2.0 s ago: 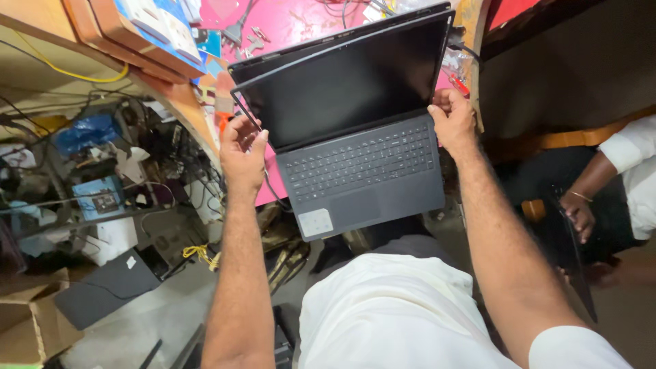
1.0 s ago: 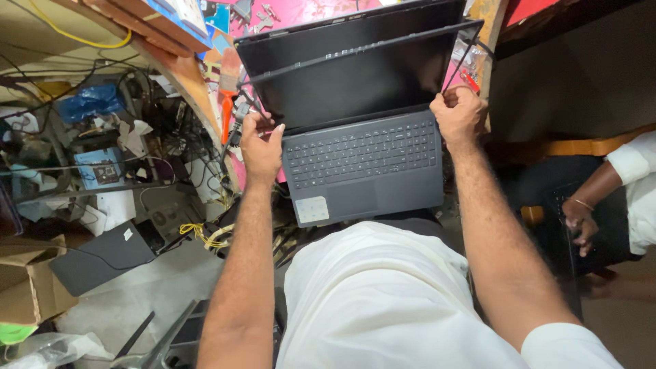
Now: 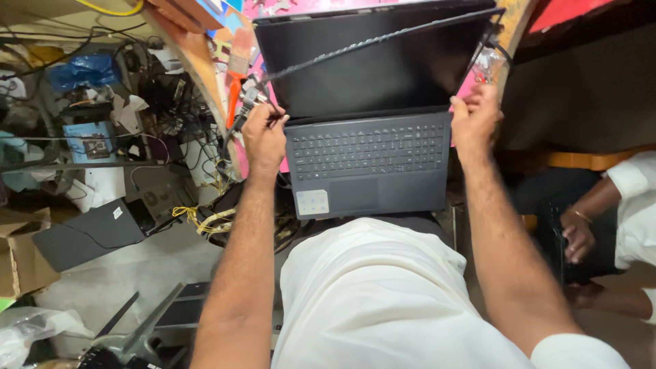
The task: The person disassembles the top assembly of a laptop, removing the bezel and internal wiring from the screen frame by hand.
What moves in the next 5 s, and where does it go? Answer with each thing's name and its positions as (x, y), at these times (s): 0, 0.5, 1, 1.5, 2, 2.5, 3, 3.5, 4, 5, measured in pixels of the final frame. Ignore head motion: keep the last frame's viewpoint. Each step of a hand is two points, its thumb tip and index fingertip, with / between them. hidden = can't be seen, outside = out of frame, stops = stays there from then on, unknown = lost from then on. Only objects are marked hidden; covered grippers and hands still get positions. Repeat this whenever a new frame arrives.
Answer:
thin black laptop screen bezel: (379, 39) (379, 36) (389, 19) (388, 15) (391, 25) (389, 25) (388, 23) (388, 17) (389, 24) (392, 29)
left hand: (285, 117)/(281, 112) (283, 119)/(276, 114) (300, 142)/(273, 115) stops
right hand: (459, 98)/(470, 93) (303, 131)/(297, 123) (302, 135)/(300, 127) (308, 127)/(301, 122) (306, 125)/(299, 121) (320, 121)/(315, 119) (320, 122)/(312, 120) (325, 126)/(313, 119) (332, 123)/(321, 117) (302, 130)/(293, 120)

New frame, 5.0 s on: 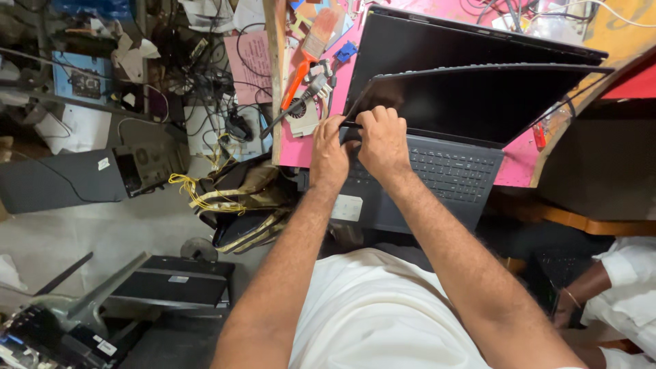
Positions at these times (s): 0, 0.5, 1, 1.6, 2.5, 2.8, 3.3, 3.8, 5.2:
thin black laptop screen bezel: (490, 67) (499, 70) (482, 67) (458, 72) (449, 78) (441, 94) (455, 82) (469, 70) (461, 78)
left hand: (354, 144)/(343, 116) (353, 145)/(345, 118) (356, 143)/(340, 116) (355, 144)/(339, 119) (435, 187)/(450, 167) (482, 195)/(494, 165) (411, 156)/(419, 135) (410, 158)/(403, 130) (355, 115)/(347, 117)
right hand: (362, 134)/(358, 121) (361, 131)/(360, 118) (421, 144)/(421, 137) (497, 148)/(510, 148) (499, 159)/(504, 160) (499, 161)/(503, 162) (499, 158)/(502, 162) (505, 158)/(506, 160) (428, 151)/(432, 133)

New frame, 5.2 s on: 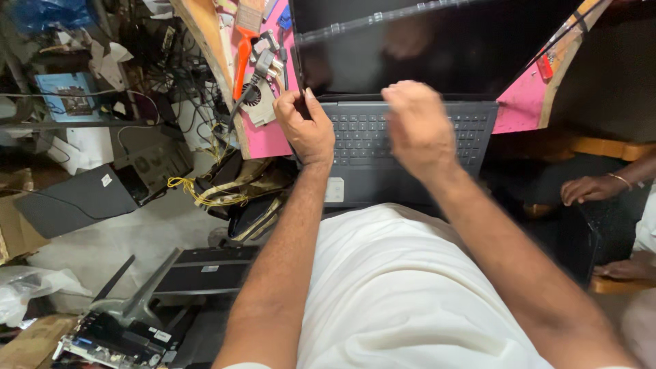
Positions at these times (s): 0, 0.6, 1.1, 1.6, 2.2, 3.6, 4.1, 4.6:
thin black laptop screen bezel: (420, 9) (443, 15) (444, 26) (442, 12) (436, 9) (432, 8) (438, 53) (433, 53)
right hand: (395, 115)/(390, 95) (357, 112)/(353, 100) (372, 112)/(368, 107) (386, 113)/(375, 106) (390, 109)/(386, 105) (441, 104)/(449, 102) (476, 102)/(482, 104) (498, 112)/(502, 105)

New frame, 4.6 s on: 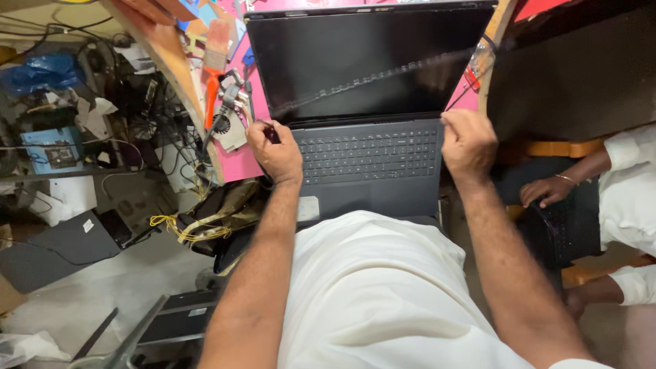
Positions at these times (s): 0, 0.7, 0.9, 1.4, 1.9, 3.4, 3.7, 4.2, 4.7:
thin black laptop screen bezel: (384, 75) (376, 91) (372, 81) (368, 89) (383, 101) (378, 80) (362, 84) (367, 69) (380, 45)
left hand: (277, 122)/(270, 127) (282, 121)/(273, 123) (284, 120)/(275, 121) (284, 121)/(274, 118) (379, 139)/(393, 117) (425, 118)/(424, 116) (426, 118)/(424, 116) (425, 121)/(429, 109) (330, 154)/(329, 148)
right hand: (446, 120)/(447, 114) (440, 121)/(446, 114) (438, 124)/(441, 120) (438, 117)/(442, 115) (440, 121)/(444, 116) (445, 113)/(448, 109) (444, 115)/(457, 102) (447, 123)/(459, 111) (464, 113)/(470, 109)

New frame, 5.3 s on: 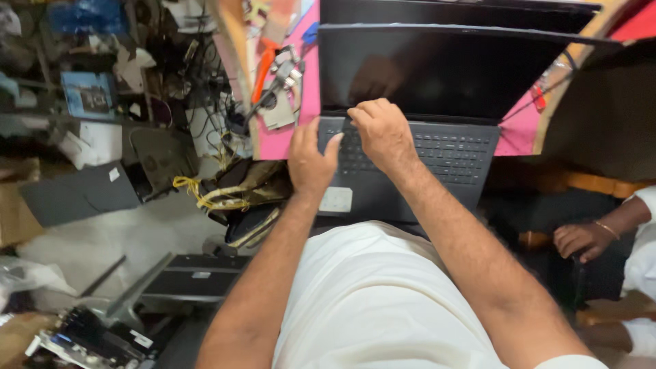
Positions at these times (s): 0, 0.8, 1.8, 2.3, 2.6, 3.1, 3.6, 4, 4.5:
thin black laptop screen bezel: (466, 29) (491, 27) (495, 35) (467, 30) (466, 18) (464, 51) (471, 76) (476, 72) (481, 82)
left hand: (340, 135)/(318, 116) (342, 124)/(316, 110) (342, 126)/(315, 111) (341, 125)/(314, 106) (328, 109)/(312, 95) (323, 107)/(315, 100) (319, 118)/(316, 97) (321, 115)/(318, 96) (324, 113)/(321, 95)
right hand: (354, 122)/(351, 112) (345, 102)/(344, 105) (401, 143)/(399, 141) (491, 215)/(495, 212) (480, 207)/(483, 202) (346, 106)/(344, 103) (339, 99)/(335, 96) (342, 95)/(331, 96) (336, 94)/(336, 91)

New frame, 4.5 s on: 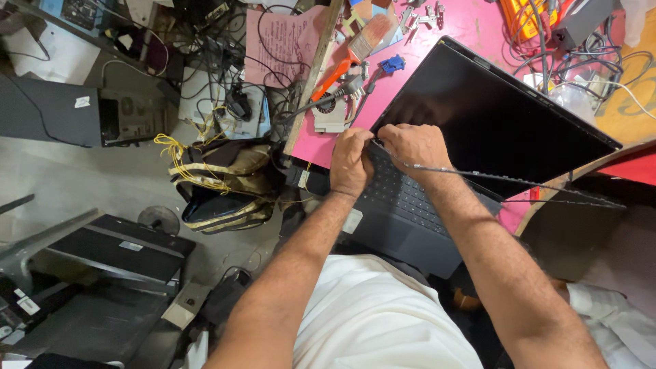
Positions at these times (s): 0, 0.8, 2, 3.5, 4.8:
thin black laptop screen bezel: (502, 178) (505, 167) (503, 159) (497, 144) (495, 140)
right hand: (384, 139)/(384, 137) (382, 135)/(380, 133) (392, 141)/(385, 132) (393, 136)/(383, 134) (380, 127)/(395, 123)

